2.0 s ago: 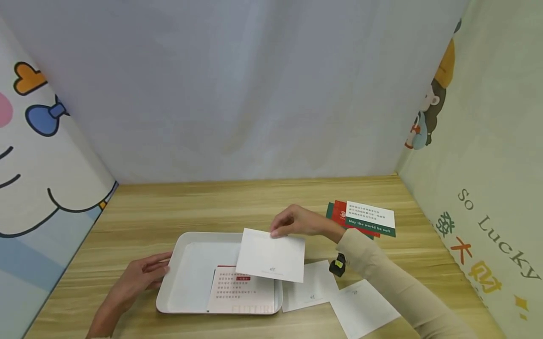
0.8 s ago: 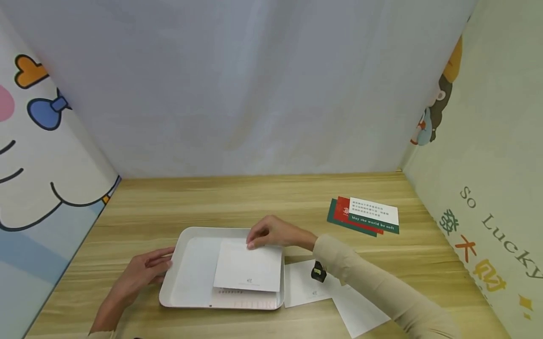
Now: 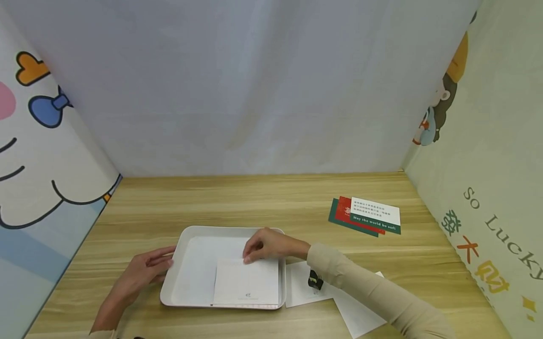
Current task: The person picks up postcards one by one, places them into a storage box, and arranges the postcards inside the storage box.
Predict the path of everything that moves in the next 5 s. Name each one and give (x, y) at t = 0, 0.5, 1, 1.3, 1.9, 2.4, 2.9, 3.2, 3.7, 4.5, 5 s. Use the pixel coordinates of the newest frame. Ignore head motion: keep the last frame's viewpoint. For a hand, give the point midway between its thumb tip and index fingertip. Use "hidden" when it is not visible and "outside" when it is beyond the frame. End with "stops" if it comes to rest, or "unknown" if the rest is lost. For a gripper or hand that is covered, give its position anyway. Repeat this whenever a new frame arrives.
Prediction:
white postcard with green stripe: (375, 216) (375, 216) (375, 216) (375, 216) (375, 216) (375, 216) (375, 216) (378, 214) (380, 218) (370, 220) (358, 218)
right hand: (243, 256) (246, 257) (253, 242) (274, 225) (319, 205) (339, 204) (354, 204) (359, 208) (361, 209) (354, 202) (345, 200)

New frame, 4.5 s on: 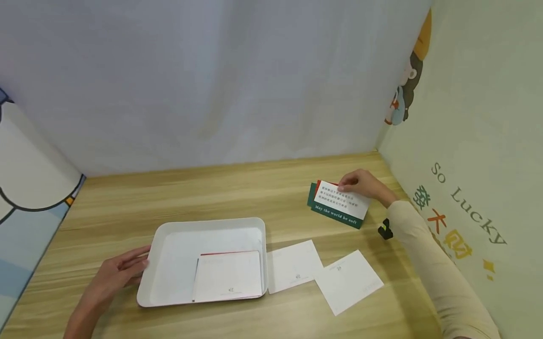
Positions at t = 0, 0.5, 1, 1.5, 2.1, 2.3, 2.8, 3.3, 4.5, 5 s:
white postcard with green stripe: (341, 204) (329, 203) (311, 209) (289, 220) (278, 226) (274, 229) (262, 233) (246, 246) (229, 272) (228, 275)
right hand: (331, 187) (322, 185) (304, 190) (284, 199) (273, 205) (269, 207) (258, 211) (242, 222) (220, 249) (222, 252)

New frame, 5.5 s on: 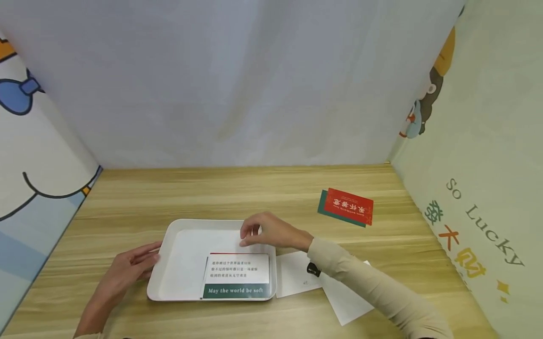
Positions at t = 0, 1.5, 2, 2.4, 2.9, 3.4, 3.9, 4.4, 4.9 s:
white postcard: (300, 274) (302, 271) (303, 270) (305, 269) (307, 262) (309, 253) (310, 234) (300, 228) (288, 228)
right hand: (241, 239) (290, 259) (293, 258) (296, 252) (300, 242) (302, 234) (307, 217) (297, 211) (285, 211)

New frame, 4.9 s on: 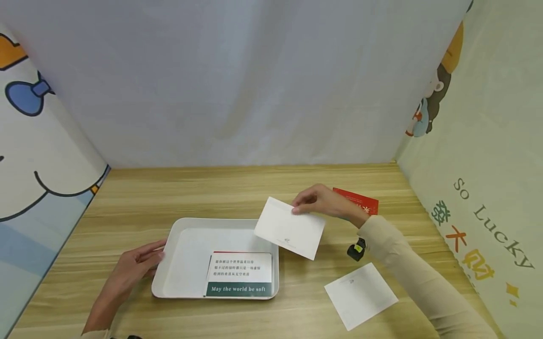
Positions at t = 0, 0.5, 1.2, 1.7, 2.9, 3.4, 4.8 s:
white postcard: (290, 228) (270, 232) (248, 245) (240, 259) (241, 274) stops
right hand: (288, 210) (270, 213) (248, 224) (238, 237) (239, 251) (245, 236) (297, 203)

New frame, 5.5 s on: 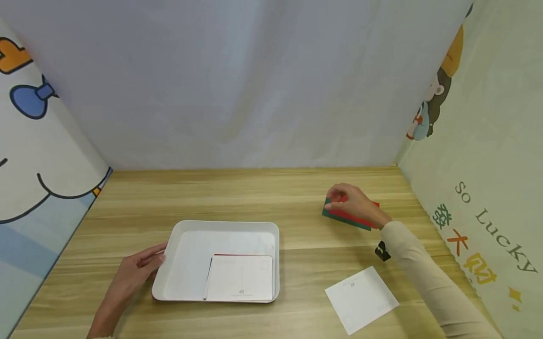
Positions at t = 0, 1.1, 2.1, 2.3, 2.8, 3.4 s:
red postcard: (353, 216) (353, 209) (349, 216) (346, 219) (337, 225) (329, 224)
right hand: (320, 201) (337, 202) (335, 206) (333, 207) (327, 204) (318, 203)

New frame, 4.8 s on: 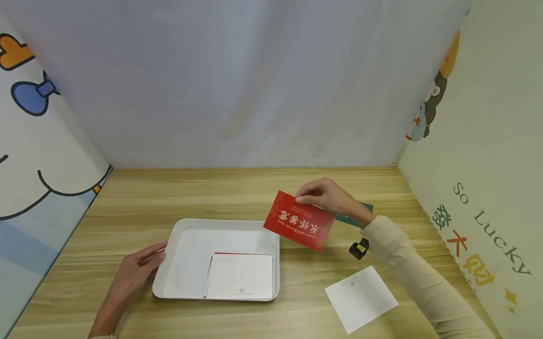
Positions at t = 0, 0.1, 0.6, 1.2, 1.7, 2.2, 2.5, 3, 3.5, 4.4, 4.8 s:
red postcard: (300, 220) (297, 222) (279, 231) (258, 243) (245, 257) (240, 268) (240, 276) stops
right hand: (291, 199) (289, 200) (270, 208) (249, 221) (235, 234) (229, 245) (229, 251) (233, 252) (237, 244) (274, 210) (291, 205)

